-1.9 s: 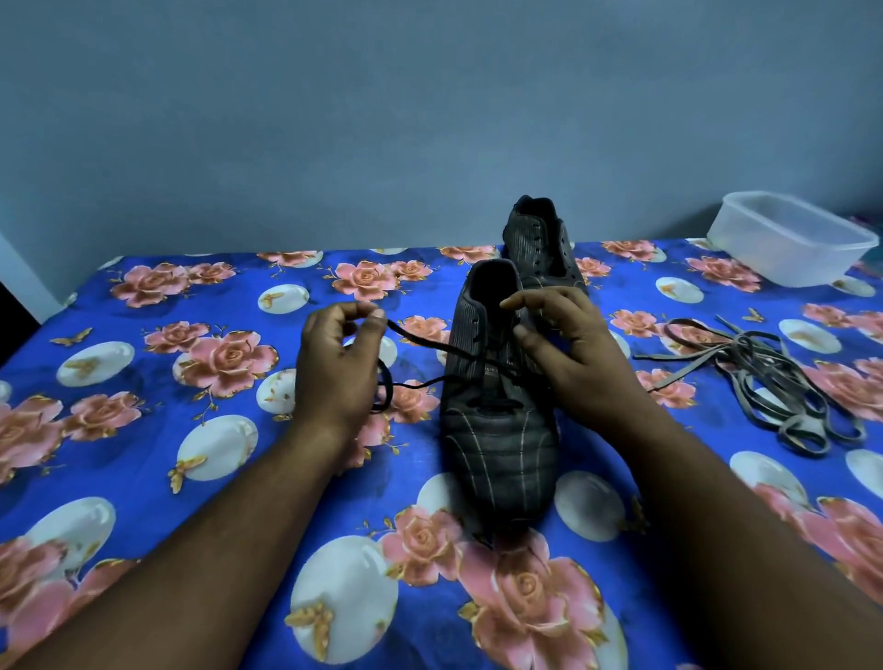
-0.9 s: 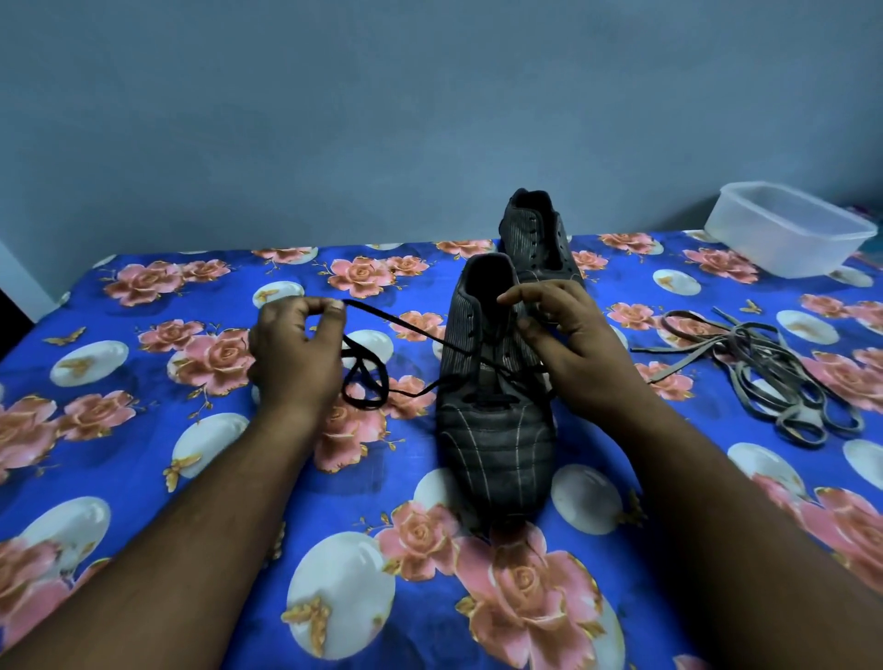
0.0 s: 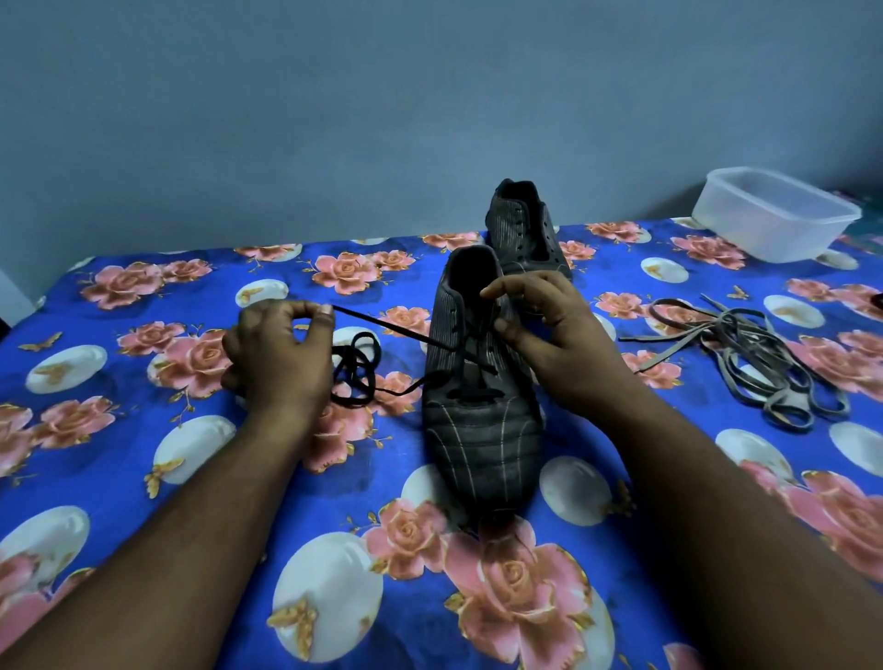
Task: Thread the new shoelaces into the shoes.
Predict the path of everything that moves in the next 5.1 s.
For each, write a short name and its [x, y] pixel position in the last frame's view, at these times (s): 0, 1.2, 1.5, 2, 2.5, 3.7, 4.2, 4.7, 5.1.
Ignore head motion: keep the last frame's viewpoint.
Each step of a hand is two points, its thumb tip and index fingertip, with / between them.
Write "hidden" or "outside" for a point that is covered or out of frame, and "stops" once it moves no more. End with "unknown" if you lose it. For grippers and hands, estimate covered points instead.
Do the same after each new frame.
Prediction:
black shoelace: [393, 338] [448, 361] [446, 361] [445, 362] [446, 358] [457, 356] [432, 363] [447, 355] [527, 312]
left hand: [323, 307]/[321, 312] [438, 348]/[440, 343] [439, 353]/[444, 339] [431, 338]/[431, 345] [442, 334]/[439, 353] [441, 349]/[400, 381] [419, 364]/[423, 360] [417, 325]/[443, 308] [466, 366]/[465, 367]
right hand: [497, 325]/[482, 293] [473, 351]/[476, 345] [468, 347]/[470, 343] [463, 348]/[464, 342] [461, 348]/[461, 339] [510, 305]/[495, 293] [441, 386]/[439, 356] [467, 337]/[465, 338] [608, 247]/[600, 257]

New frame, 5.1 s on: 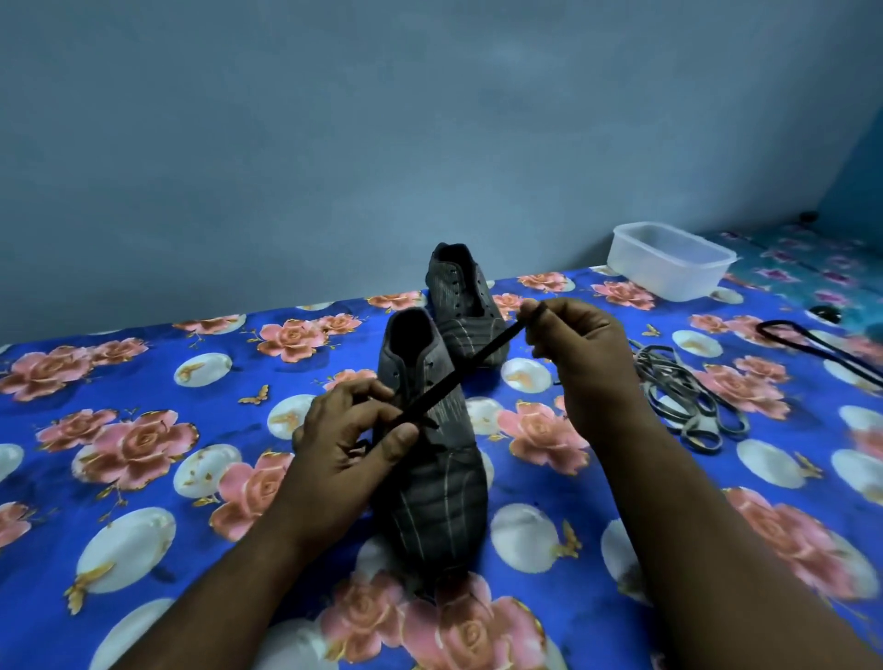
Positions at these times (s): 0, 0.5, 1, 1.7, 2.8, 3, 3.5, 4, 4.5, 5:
black shoelace: [462, 370] [513, 364] [528, 373] [446, 418] [430, 409] [422, 399] [418, 412] [433, 411] [440, 412] [440, 421]
left hand: [407, 429]/[409, 429] [409, 433]/[414, 443] [380, 424]/[389, 446] [394, 385]/[401, 352] [433, 406]/[435, 379] [414, 396]/[416, 388] [407, 396]/[409, 391] [415, 400]/[411, 395] [424, 413]/[426, 401] [423, 409]/[426, 397]
right hand: [525, 308]/[520, 317] [604, 302]/[593, 323] [636, 319]/[617, 329] [454, 364]/[453, 363] [429, 395]/[430, 394] [436, 383]/[437, 388] [436, 380]/[417, 371] [452, 383]/[435, 368] [445, 392]/[431, 376] [444, 408]/[446, 402]

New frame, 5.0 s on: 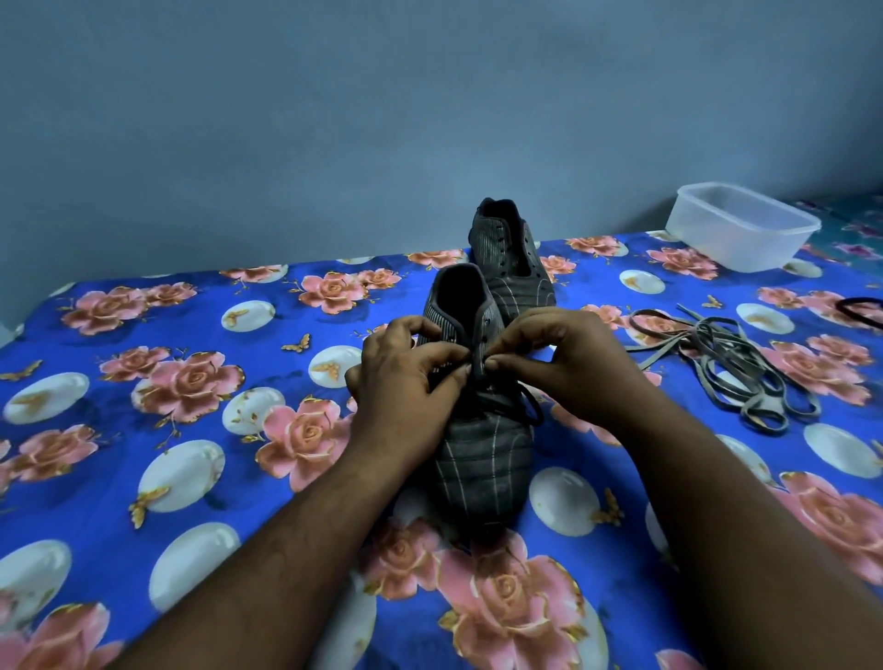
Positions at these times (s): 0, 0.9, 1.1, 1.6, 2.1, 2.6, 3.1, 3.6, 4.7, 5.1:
black shoelace: [483, 378] [473, 381] [474, 382] [477, 381] [500, 354] [487, 360] [496, 357] [470, 373] [470, 376] [487, 376]
left hand: [465, 365]/[469, 353] [418, 332]/[424, 341] [424, 335]/[426, 344] [422, 334]/[430, 340] [427, 344]/[429, 341] [430, 349]/[430, 343] [434, 344]/[426, 359] [447, 363]/[437, 377] [451, 350]/[460, 324] [478, 352]/[485, 336]
right hand: [488, 365]/[490, 359] [494, 356]/[498, 344] [506, 346]/[513, 346] [503, 350]/[513, 352] [572, 315]/[577, 306] [520, 338]/[525, 339] [541, 319]/[548, 308] [491, 364]/[494, 353] [492, 338]/[466, 300] [516, 324]/[495, 308]

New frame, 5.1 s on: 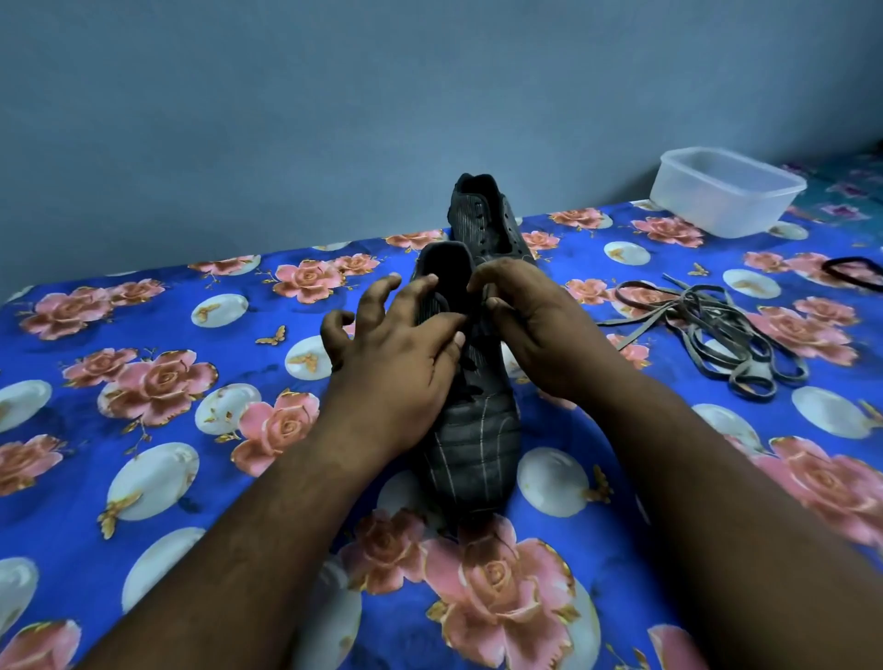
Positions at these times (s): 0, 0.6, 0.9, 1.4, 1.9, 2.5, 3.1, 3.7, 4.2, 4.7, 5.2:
black striped shoe: [468, 384] [466, 387] [466, 387] [461, 386] [460, 385] [461, 386] [459, 385] [458, 383] [458, 383] [451, 383] [450, 384]
black shoelace: [468, 359] [461, 363] [460, 364] [458, 363] [460, 362] [464, 359] [461, 357] [463, 357] [461, 360] [446, 360] [439, 358]
left hand: [456, 334]/[464, 317] [444, 336]/[447, 345] [446, 343]/[451, 355] [448, 342]/[453, 360] [458, 350]/[470, 351] [462, 342]/[463, 363] [453, 347]/[455, 372] [456, 343]/[457, 358] [448, 334]/[455, 325] [413, 352]/[402, 366] [386, 331]/[398, 347]
right hand: [495, 303]/[472, 288] [492, 307]/[471, 293] [490, 302]/[469, 291] [487, 310]/[464, 285] [473, 347]/[483, 342] [484, 340]/[483, 334] [479, 314]/[475, 309] [465, 332]/[487, 355] [476, 338]/[480, 342] [480, 328]/[486, 337] [484, 324]/[488, 334]

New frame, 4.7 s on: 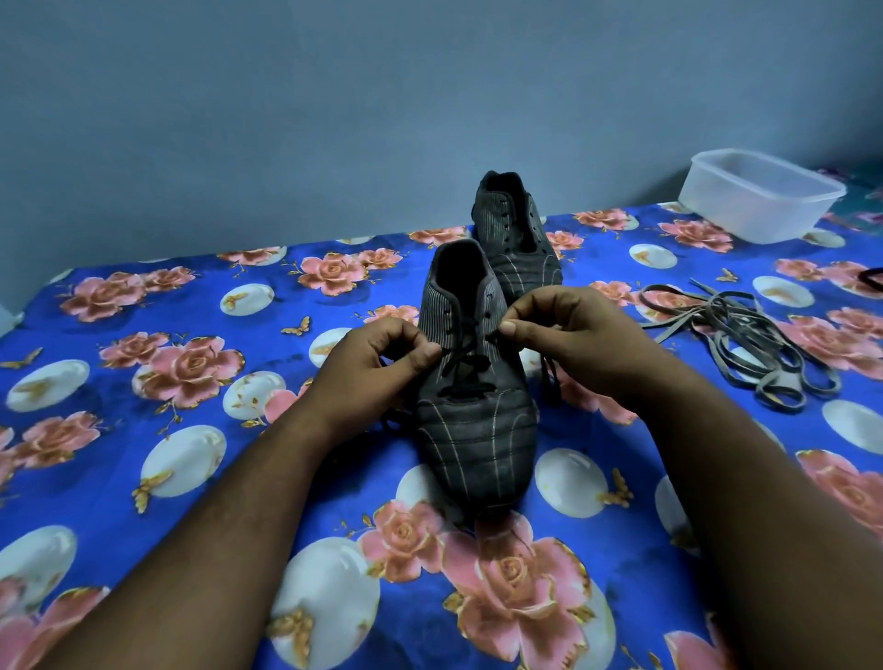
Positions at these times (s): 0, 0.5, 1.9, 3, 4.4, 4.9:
black striped shoe: [473, 380] [472, 380] [474, 382] [491, 390] stops
black shoelace: [469, 356] [462, 354] [536, 373] [479, 349] [474, 364] [429, 346]
left hand: [436, 348]/[424, 361] [410, 326]/[421, 342] [459, 333]/[432, 313] [468, 333]/[448, 308] [445, 337]/[445, 337] [359, 296]/[370, 305]
right hand: [505, 326]/[509, 335] [508, 322]/[512, 333] [586, 359]/[577, 356] [481, 335]/[490, 339] [495, 302]/[479, 287] [496, 308]/[478, 287]

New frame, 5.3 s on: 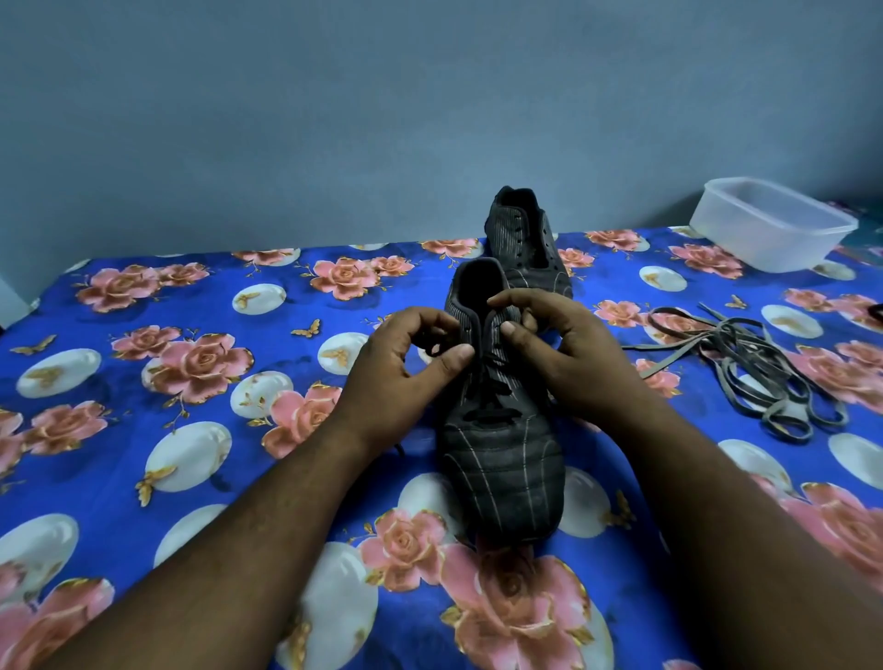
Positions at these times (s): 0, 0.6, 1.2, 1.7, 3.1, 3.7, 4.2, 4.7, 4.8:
black shoelace: [483, 376] [435, 360] [429, 362] [485, 378] [477, 374] stops
left hand: [465, 349]/[455, 331] [377, 298]/[368, 300] [351, 292]/[355, 305] [448, 338]/[443, 344] [458, 349]/[449, 354] [462, 350]/[455, 351] [456, 341]/[455, 354] [458, 352]/[456, 351] [457, 351]/[455, 351]
right hand: [506, 324]/[490, 304] [507, 324]/[492, 304] [508, 323]/[493, 305] [508, 323]/[495, 304] [483, 348]/[481, 323] [480, 352]/[477, 340] [479, 357]/[480, 348] [476, 353]/[489, 355] [476, 354]/[487, 353]

